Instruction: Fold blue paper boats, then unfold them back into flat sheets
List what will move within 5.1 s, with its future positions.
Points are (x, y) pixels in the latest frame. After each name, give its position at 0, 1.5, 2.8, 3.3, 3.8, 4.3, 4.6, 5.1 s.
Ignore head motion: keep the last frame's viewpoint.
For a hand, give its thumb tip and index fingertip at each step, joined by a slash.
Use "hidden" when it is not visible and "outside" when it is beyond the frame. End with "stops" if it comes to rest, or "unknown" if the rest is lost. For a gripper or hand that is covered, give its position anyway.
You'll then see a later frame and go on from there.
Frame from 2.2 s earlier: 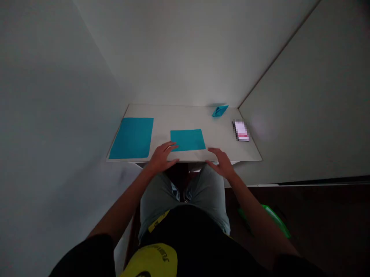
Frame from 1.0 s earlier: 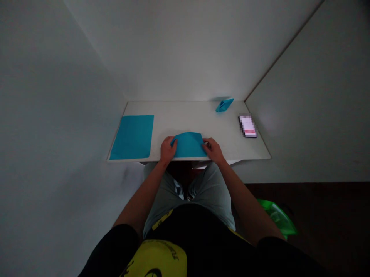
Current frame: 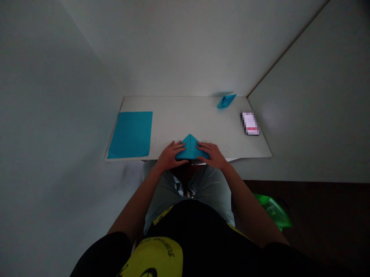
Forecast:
blue origami paper sheet: (191, 148) (192, 152) (192, 153) (191, 156) (191, 155) (191, 159) (192, 159) (193, 128)
left hand: (186, 161)/(187, 149) (181, 150)/(181, 149) (175, 156)/(180, 153) (177, 154)/(177, 145) (176, 154)/(174, 145) (176, 155)/(177, 153) (178, 161)/(179, 155) (179, 133)/(178, 131)
right hand: (197, 156)/(195, 147) (204, 151)/(202, 150) (206, 158)/(201, 153) (204, 153)/(201, 147) (203, 156)/(202, 143) (202, 154)/(202, 144) (204, 161)/(202, 154) (208, 133)/(210, 130)

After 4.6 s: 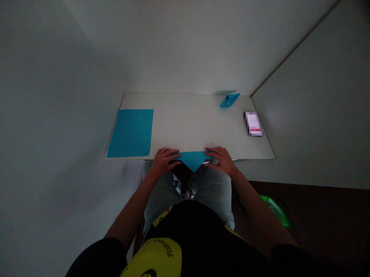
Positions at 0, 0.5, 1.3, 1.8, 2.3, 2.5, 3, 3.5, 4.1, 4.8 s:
blue origami paper sheet: (193, 159) (196, 128) (196, 99) (197, 99) (196, 103) (192, 105) (193, 104) (194, 106) (194, 106) (196, 112)
left hand: (179, 161)/(181, 155) (181, 132)/(179, 131) (187, 104)/(185, 100) (187, 100)/(187, 100) (191, 107)/(191, 106) (191, 111)/(186, 95) (190, 109)/(188, 106) (188, 102)/(185, 103) (191, 108)/(190, 102) (196, 116)/(196, 105)
right hand: (205, 162)/(203, 154) (211, 133)/(213, 131) (205, 104)/(206, 99) (205, 104)/(207, 99) (202, 104)/(202, 101) (199, 109)/(196, 106) (199, 109)/(198, 106) (202, 104)/(203, 104) (201, 107)/(200, 104) (195, 110)/(197, 99)

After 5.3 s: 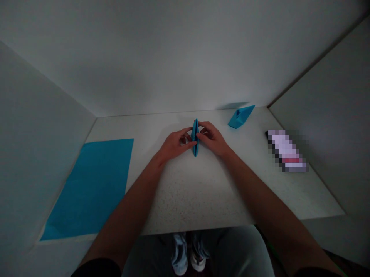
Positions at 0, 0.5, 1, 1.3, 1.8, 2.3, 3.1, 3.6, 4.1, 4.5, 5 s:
blue origami paper sheet: (195, 137) (190, 128) (191, 131) (193, 130) (190, 124) (186, 128) (190, 120) (221, 118) (223, 121) stops
blue origami paper sheet: (94, 185) (94, 185) (94, 185) (94, 185) (94, 185) (94, 185) (94, 185) (94, 185) (94, 185) (149, 191) (194, 192)
left hand: (195, 143)/(195, 129) (182, 129)/(186, 123) (188, 132)/(185, 125) (185, 128)/(186, 131) (183, 127)/(178, 122) (166, 118)/(173, 128) (151, 117)/(165, 118) (157, 117)/(168, 120) (117, 183)/(113, 172) (129, 236)/(148, 213) (189, 223)/(190, 200)
right hand: (196, 135)/(194, 123) (201, 129)/(196, 122) (198, 131)/(198, 122) (201, 128)/(203, 129) (206, 124)/(209, 123) (206, 124)/(202, 133) (204, 132)/(204, 132) (208, 132)/(217, 140) (197, 138)/(206, 145) (190, 205)/(181, 173) (214, 193)/(214, 192)

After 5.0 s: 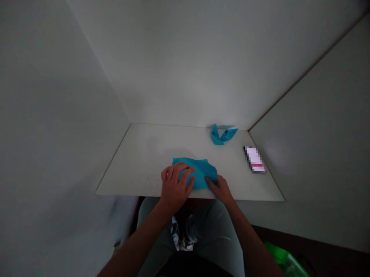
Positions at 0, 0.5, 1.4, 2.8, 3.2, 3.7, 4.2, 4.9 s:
blue origami paper sheet: (194, 173) (194, 176) (197, 169) (200, 184) (201, 185) (200, 180) (197, 193) (198, 189)
left hand: (193, 177)/(194, 167) (188, 198)/(188, 177) (190, 173)/(192, 161) (193, 181)/(193, 176) (196, 205)/(200, 189) (190, 177)/(185, 164) (184, 198)/(190, 194) (186, 187)/(183, 174)
right hand: (206, 178)/(206, 179) (199, 198)/(199, 178) (202, 173)/(200, 161) (211, 180)/(207, 175) (205, 203)/(206, 182) (215, 180)/(213, 169) (218, 199)/(212, 195) (214, 187)/(212, 175)

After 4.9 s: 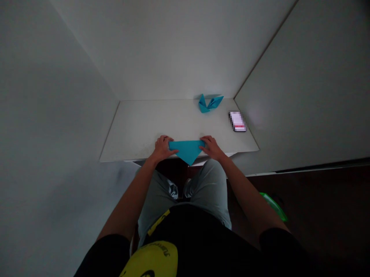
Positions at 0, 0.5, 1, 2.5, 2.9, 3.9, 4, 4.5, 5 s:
blue origami paper sheet: (188, 151) (188, 152) (187, 154) (188, 137) (186, 136) (185, 143) (185, 144) (186, 150) (186, 142)
left hand: (177, 150)/(173, 140) (175, 148)/(177, 146) (176, 155)/(178, 152) (178, 142)/(177, 138) (178, 140)/(179, 142) (178, 142)/(177, 139) (178, 142)/(178, 137) (183, 163)/(185, 148) (179, 140)/(180, 139)
right hand: (200, 146)/(198, 138) (204, 148)/(199, 146) (202, 151)/(200, 150) (199, 141)/(199, 135) (194, 134)/(194, 128) (192, 140)/(191, 137) (192, 141)/(189, 136) (192, 157)/(187, 150) (194, 138)/(194, 137)

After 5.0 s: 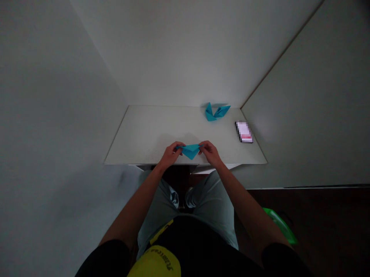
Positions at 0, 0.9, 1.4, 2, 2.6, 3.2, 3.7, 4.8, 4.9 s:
blue origami paper sheet: (191, 151) (191, 132) (192, 134) (192, 138) (192, 137) (193, 136) (193, 140) (193, 146) (193, 146)
left hand: (183, 148)/(185, 147) (190, 140)/(190, 130) (191, 138)/(190, 130) (193, 141)/(191, 131) (191, 139)/(190, 131) (191, 138)/(190, 133) (193, 143)/(192, 137) (189, 145)/(188, 141) (189, 144)/(189, 145)
right hand: (199, 147)/(199, 146) (189, 136)/(191, 130) (191, 136)/(192, 129) (191, 136)/(190, 133) (192, 135)/(190, 132) (192, 134)/(191, 132) (194, 139)/(191, 138) (197, 145)/(198, 141) (197, 144)/(197, 144)

